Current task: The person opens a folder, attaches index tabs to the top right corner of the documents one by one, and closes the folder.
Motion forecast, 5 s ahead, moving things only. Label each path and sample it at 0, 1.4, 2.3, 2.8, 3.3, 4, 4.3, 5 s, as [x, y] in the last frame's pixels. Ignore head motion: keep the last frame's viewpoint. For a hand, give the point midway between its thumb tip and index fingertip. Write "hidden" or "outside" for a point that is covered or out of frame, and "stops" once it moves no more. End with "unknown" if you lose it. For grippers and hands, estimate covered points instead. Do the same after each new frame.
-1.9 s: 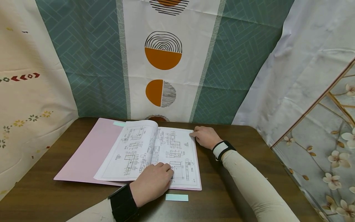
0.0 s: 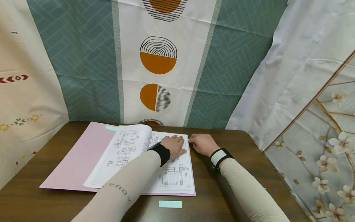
pink folder with documents: [127, 158] [127, 158] [127, 158] [128, 160] [129, 158] [140, 153] [153, 156] [165, 156]
light blue index tab: [187, 139] [195, 140] stops
left hand: [183, 146] [114, 148] [71, 164] [65, 166] [54, 152] [99, 145] [124, 147] [151, 160]
right hand: [189, 143] [192, 168] [193, 189] [193, 194] stops

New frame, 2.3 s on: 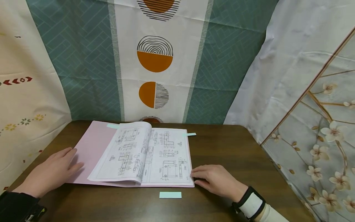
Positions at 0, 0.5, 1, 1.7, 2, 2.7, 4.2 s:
pink folder with documents: [129, 155] [128, 155] [129, 153] [140, 147] [152, 150] [164, 151] [166, 155]
left hand: [75, 160] [69, 162] [58, 149] [100, 141] [124, 143] [150, 154] [158, 168]
right hand: [191, 181] [191, 186] [191, 186] [191, 186] [191, 186] [192, 184] [185, 174]

